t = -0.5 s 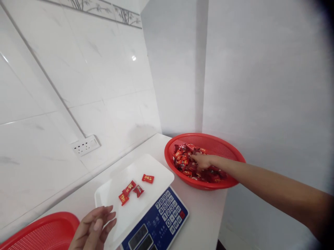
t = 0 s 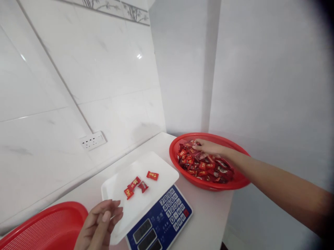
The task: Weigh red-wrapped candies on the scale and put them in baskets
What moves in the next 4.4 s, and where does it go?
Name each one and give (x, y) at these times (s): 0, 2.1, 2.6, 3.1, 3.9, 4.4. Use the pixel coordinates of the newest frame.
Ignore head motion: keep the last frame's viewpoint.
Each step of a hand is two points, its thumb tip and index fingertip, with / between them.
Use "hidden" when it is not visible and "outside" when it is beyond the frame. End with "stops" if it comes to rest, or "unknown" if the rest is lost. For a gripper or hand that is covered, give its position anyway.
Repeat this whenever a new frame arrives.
left hand: (109, 210)/(108, 203) (87, 218)/(90, 212) (90, 216)/(91, 210) (90, 218)/(91, 210) (96, 214)/(96, 208) (89, 219)/(89, 209)

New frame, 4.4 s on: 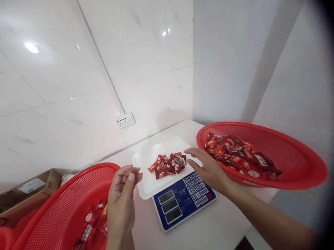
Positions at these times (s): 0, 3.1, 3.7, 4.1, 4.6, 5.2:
red plastic basket: (73, 212) hidden outside stops
bunch of dark red candies: (164, 169) (164, 169) (164, 169) (164, 167) (166, 165) (132, 159)
right hand: (189, 160)/(184, 154) (218, 193)/(216, 189) stops

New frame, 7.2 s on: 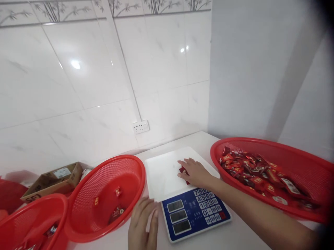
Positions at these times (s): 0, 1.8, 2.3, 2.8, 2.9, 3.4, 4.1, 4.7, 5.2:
bunch of red and white candies: (184, 172) hidden hidden hidden hidden (102, 207) stops
dark red and black candy: hidden hidden hidden hidden hidden (183, 158) (170, 182) stops
right hand: (179, 173)/(179, 162) (275, 204)/(244, 175) (267, 174)/(261, 168) (249, 152)/(247, 152) (232, 149)/(229, 149) (176, 161)/(176, 157) (179, 160)/(177, 154) (270, 173)/(270, 174) unknown

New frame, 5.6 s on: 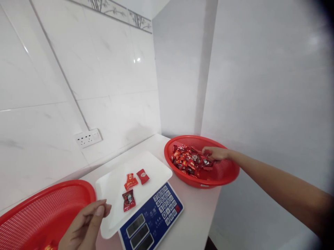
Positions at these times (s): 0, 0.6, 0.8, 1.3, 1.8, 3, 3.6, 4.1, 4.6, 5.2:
handful of red candies: hidden (181, 149) (152, 172) (145, 189) stops
red candy with white label: hidden hidden (152, 164) (139, 166) (124, 180) (124, 180) (124, 180) (128, 177) (122, 179) (130, 176)

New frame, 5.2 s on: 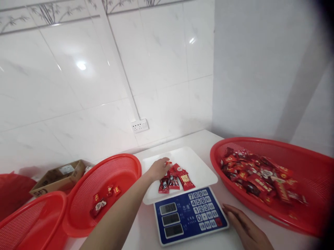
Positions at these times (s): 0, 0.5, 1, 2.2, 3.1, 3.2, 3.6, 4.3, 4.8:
red plastic basket: (32, 224) (32, 224) (32, 224) (32, 224) (56, 211) (57, 210) (106, 191) (104, 188) (98, 193)
red plastic basket: (102, 194) (102, 194) (102, 194) (99, 227) outside stops
red candy with white label: (168, 164) hidden hidden (161, 174) stops
left hand: (172, 165)/(170, 160) (175, 158)/(173, 154) (174, 162)/(172, 160) (81, 234)/(76, 216) unknown

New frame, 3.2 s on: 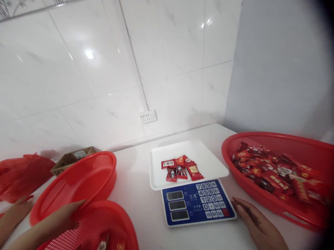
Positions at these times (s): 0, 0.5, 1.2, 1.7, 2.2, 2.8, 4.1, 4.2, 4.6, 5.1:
red plastic basket: (75, 187) (116, 175) (114, 172) (109, 176) stops
red candy with white label: (168, 164) (168, 164) (168, 164) (168, 164) (169, 161) (122, 167) stops
left hand: (74, 220)/(89, 201) (77, 196)/(92, 185) (91, 177)/(92, 167) (136, 163)/(138, 156) (171, 164)/(170, 160) (155, 166)/(156, 160) (183, 159)/(179, 155) (188, 159)/(183, 154) (183, 156)/(180, 153) (182, 163)/(180, 161)

